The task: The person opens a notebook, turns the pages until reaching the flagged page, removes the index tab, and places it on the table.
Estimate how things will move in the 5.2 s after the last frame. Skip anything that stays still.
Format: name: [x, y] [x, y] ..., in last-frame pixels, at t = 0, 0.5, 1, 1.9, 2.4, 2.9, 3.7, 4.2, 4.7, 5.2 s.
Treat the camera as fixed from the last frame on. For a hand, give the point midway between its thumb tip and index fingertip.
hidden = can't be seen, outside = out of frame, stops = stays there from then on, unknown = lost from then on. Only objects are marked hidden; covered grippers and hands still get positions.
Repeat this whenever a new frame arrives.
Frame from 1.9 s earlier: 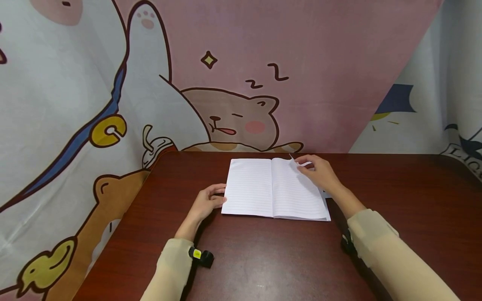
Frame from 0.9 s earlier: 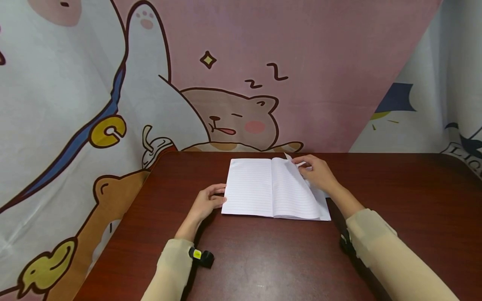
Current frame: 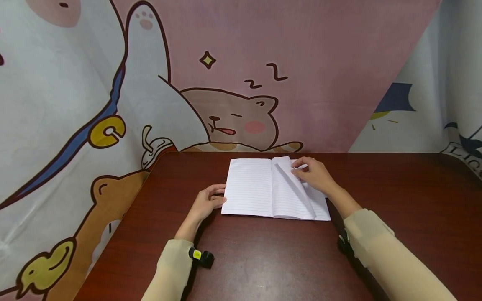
right hand: [299, 170] [297, 170] [295, 170] [287, 175] [282, 177] [278, 178] [269, 183] [268, 187] [270, 184] [275, 181]

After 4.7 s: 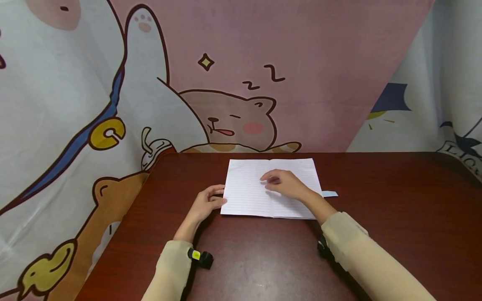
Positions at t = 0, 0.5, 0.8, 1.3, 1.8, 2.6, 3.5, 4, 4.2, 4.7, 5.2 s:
right hand: [269, 184] [273, 181] [275, 179] [280, 176] [286, 174] [294, 170] [304, 168] [309, 168] [310, 168] stops

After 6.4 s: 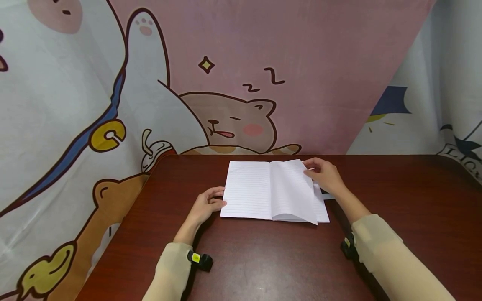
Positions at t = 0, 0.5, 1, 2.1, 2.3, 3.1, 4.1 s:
right hand: [310, 168] [303, 169] [301, 174] [292, 178] [290, 179] [283, 179] [271, 185]

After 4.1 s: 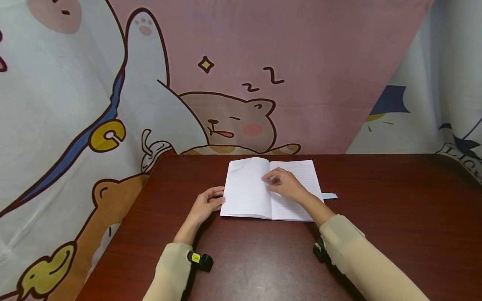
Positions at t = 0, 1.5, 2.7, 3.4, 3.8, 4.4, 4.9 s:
right hand: [271, 184] [281, 175] [296, 167] [302, 166] [307, 165] [312, 168] [314, 171]

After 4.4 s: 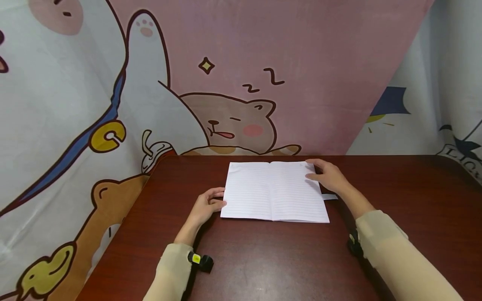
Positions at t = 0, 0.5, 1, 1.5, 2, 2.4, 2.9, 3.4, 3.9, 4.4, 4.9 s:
right hand: [312, 168] [315, 172] [314, 173] [313, 173] [319, 170] [320, 173] [316, 173] [309, 173] [303, 173] [299, 176] [295, 177]

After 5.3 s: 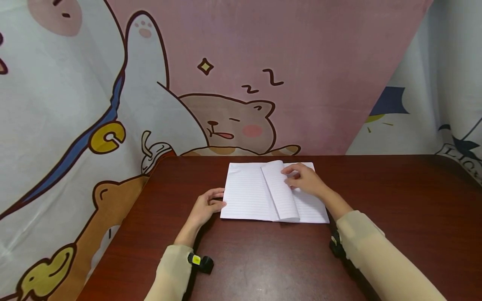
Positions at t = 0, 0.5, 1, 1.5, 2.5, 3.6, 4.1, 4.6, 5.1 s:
right hand: [289, 178] [285, 178] [281, 180] [274, 183] [271, 185] [287, 176] [292, 174] [297, 172] [303, 171]

